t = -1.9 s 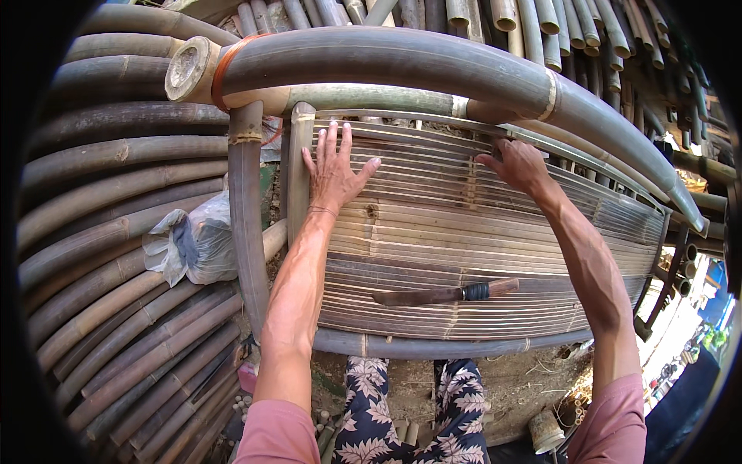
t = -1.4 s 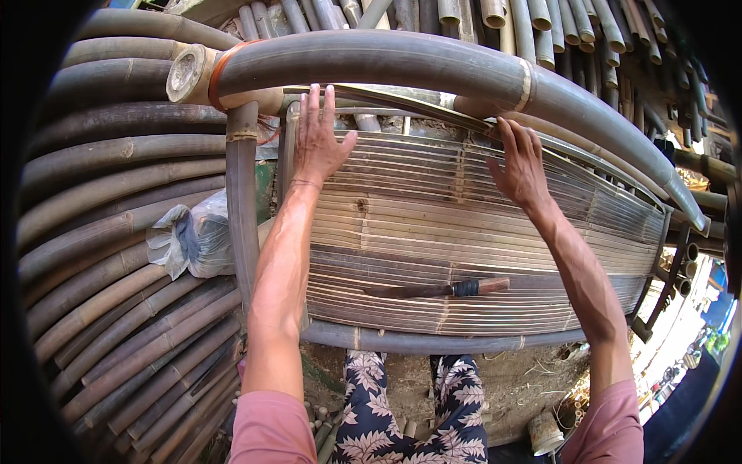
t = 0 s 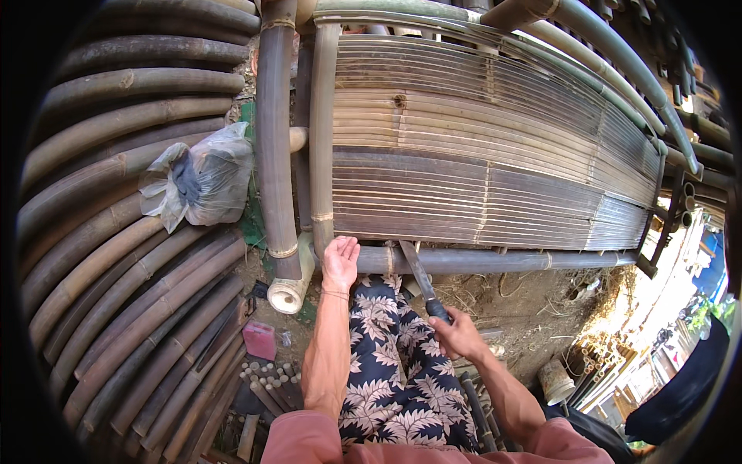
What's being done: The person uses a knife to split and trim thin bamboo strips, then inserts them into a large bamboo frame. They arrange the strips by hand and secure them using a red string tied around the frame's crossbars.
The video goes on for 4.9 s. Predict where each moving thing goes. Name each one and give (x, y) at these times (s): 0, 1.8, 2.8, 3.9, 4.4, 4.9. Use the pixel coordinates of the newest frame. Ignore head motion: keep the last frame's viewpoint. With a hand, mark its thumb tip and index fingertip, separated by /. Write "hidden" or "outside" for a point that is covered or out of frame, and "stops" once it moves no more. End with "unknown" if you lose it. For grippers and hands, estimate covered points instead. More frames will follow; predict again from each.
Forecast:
large knife with black-wrapped handle: (424, 284) (539, 161) stops
left hand: (341, 236)/(344, 233) (409, 142)/(377, 110) (406, 216)/(373, 188) (405, 202)/(387, 171) (367, 306)/(353, 294) (269, 226)/(269, 213)
right hand: (432, 319)/(438, 320) (442, 222)/(450, 193) (456, 230)/(470, 206) (471, 242)/(481, 214) (444, 363)/(468, 340) (442, 331)/(449, 319)

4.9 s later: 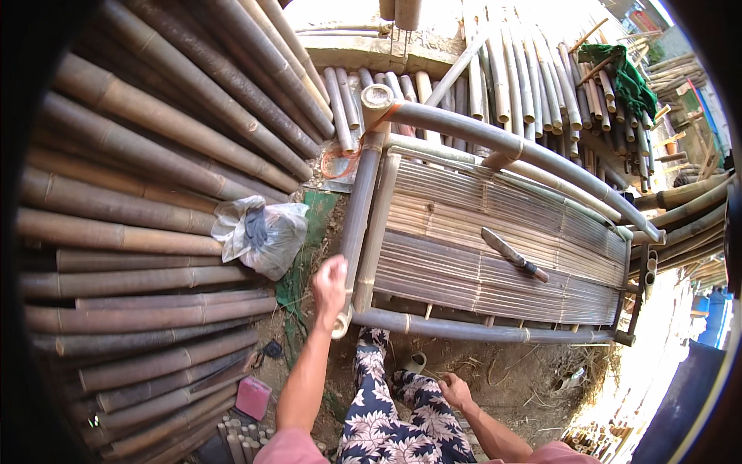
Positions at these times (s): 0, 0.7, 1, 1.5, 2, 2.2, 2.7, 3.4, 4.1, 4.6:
dark grey work glove: (257, 229) (257, 229) (257, 229) (257, 229) (257, 229) (253, 225) (277, 258) (467, 241) stops
bundle of orange-red string: (386, 117) (389, 122) (394, 135) (375, 173) (380, 173) (378, 182) (371, 175) (371, 133) (365, 121) (366, 174)
left hand: (344, 266)/(342, 260) (379, 147)/(378, 145) (390, 164)/(385, 162) (353, 225)/(345, 223) (343, 225)/(338, 216) (273, 230)/(258, 230) (258, 256)/(260, 254) (358, 166)/(351, 162) (362, 138)/(353, 139) (353, 202)/(338, 201)
right hand: (440, 382)/(445, 376) (410, 411)/(409, 412) (421, 383)/(420, 385) (403, 269)/(413, 252) (351, 204)/(372, 205) (353, 201)/(375, 203) (347, 214)/(377, 207) (445, 280)/(468, 263) (443, 285)/(453, 271) (442, 280)/(451, 269)

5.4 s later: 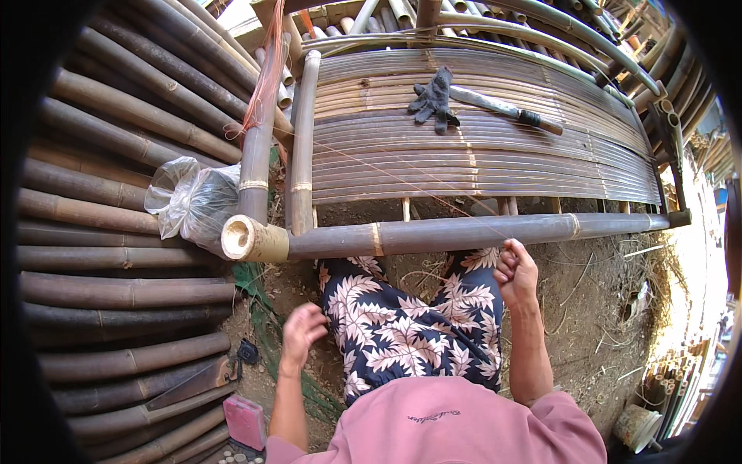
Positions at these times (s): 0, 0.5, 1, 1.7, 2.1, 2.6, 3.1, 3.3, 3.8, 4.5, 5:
single strand of orange-red string: (412, 186) (406, 194) (408, 221) (354, 247) (408, 273) (450, 306) (414, 331) (413, 338) (427, 336) (437, 265) (389, 296)
left hand: (304, 310)/(314, 305) (228, 212)/(222, 206) (272, 256)/(261, 240) (380, 262)/(397, 275) (355, 279)/(370, 257) (344, 262)/(361, 269) (372, 299)/(416, 308) (375, 295)/(412, 302) (420, 336)/(426, 331) (388, 304)/(407, 301) (378, 288)/(391, 284)
right hand: (518, 237)/(507, 244) (507, 213)/(495, 221) (509, 251)/(497, 259) (535, 274)/(519, 269) (423, 299)/(427, 325) (547, 321)/(538, 334) (416, 341)/(422, 340) (414, 355)/(418, 346) (414, 346)/(415, 351) (446, 311)/(448, 313) (461, 374)/(466, 377)

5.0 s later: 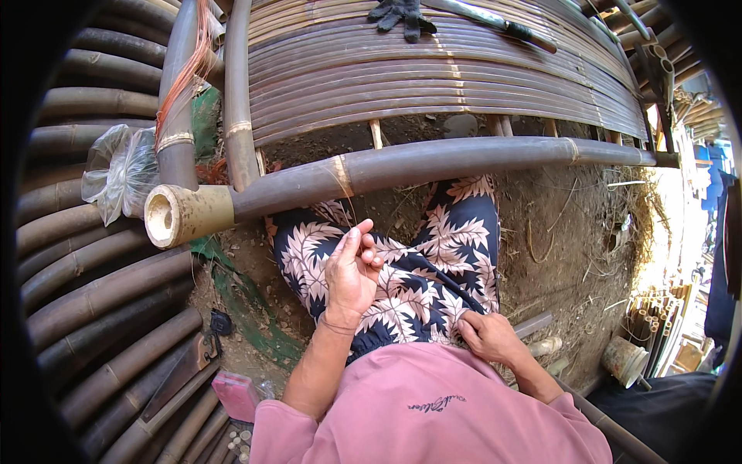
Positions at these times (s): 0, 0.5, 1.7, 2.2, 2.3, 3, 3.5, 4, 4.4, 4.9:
single strand of orange-red string: (365, 238) (360, 230) (366, 157) (371, 158) (376, 161) (364, 163) (382, 162) (373, 157) (371, 162) (362, 168)
left hand: (350, 229)/(366, 222) (349, 221)/(364, 213) (354, 154)/(354, 156) (345, 155)/(338, 162) (347, 161)/(352, 169) (360, 165)/(357, 165) (364, 161)/(367, 167) (356, 158)/(357, 165) (358, 174)/(354, 178) (353, 166)/(338, 178)
right hand: (461, 324)/(465, 326) (479, 336)/(482, 340) (383, 154)/(381, 154) (404, 154)/(403, 154) (409, 178)/(406, 170) (376, 166)/(368, 159) (399, 152)/(378, 124) (390, 164)/(385, 150) (392, 157)/(390, 152) (385, 155)/(387, 155)

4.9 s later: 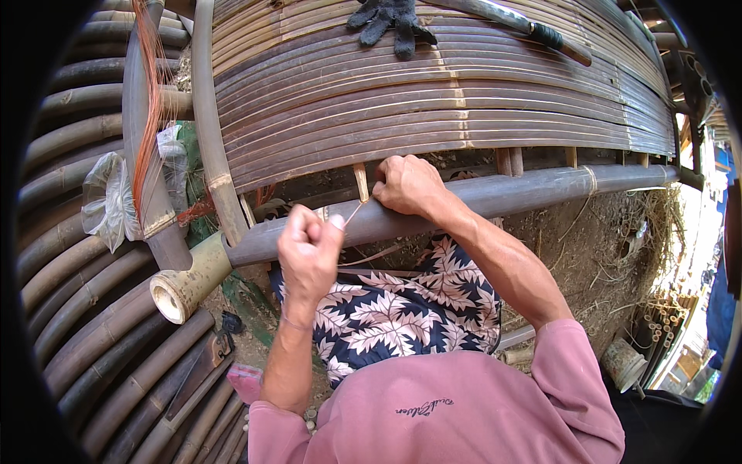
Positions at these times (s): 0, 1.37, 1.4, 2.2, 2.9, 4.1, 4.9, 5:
bundle of orange-red string: (150, 122) (150, 122) (150, 122) (150, 122) (150, 122) (174, 134) (201, 148) (204, 151)
single strand of orange-red string: (356, 211) (359, 195) (358, 195) (357, 208) (250, 198) hidden hidden hidden
single strand of orange-red string: hidden hidden hidden hidden hidden (407, 137) (433, 168) (436, 170)
left hand: (342, 222)/(327, 235) (351, 195)/(350, 191) (351, 195)/(351, 192) (335, 231)/(333, 213) (259, 254)/(272, 232) (133, 75)/(156, 76) (215, 168)/(215, 145) (211, 171)/(216, 149)
right hand: (383, 188)/(386, 184) (368, 198)/(370, 191) (369, 199)/(370, 190) (380, 183)/(393, 177) (222, 132)/(226, 128) (602, 284)/(597, 289) (611, 280)/(605, 288) (612, 284)/(606, 292)

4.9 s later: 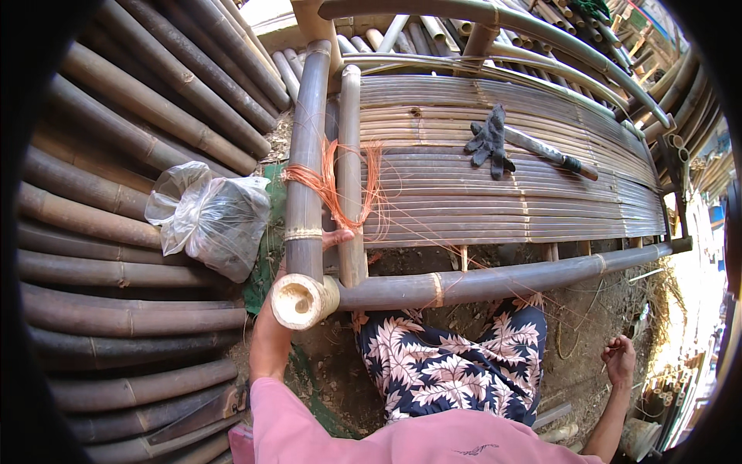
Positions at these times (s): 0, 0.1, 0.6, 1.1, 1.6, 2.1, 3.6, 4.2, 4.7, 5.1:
bundle of orange-red string: (330, 200) (332, 203) (317, 243) (278, 251) (298, 262) stops
single strand of orange-red string: (487, 267) (489, 268) (512, 298) (413, 320) (465, 323) (468, 325) (492, 335) (505, 349) (514, 338) (498, 331)
left hand: (344, 219)/(342, 202) (340, 221)/(342, 206) (224, 292)/(215, 298) (234, 325)/(224, 325) (353, 286)/(377, 294) (496, 373)/(491, 365) (496, 330)/(497, 325) (472, 343)/(473, 348) (371, 331)/(376, 335) (204, 354)/(212, 353)
right hand: (623, 334)/(619, 341) (624, 336)/(621, 343) (649, 315)/(646, 317) (657, 392)/(658, 397) (655, 339)/(663, 340) (497, 348)/(487, 350) (487, 349)/(483, 346) (539, 344)/(538, 341) (600, 317)/(598, 317) (590, 312)/(587, 312)

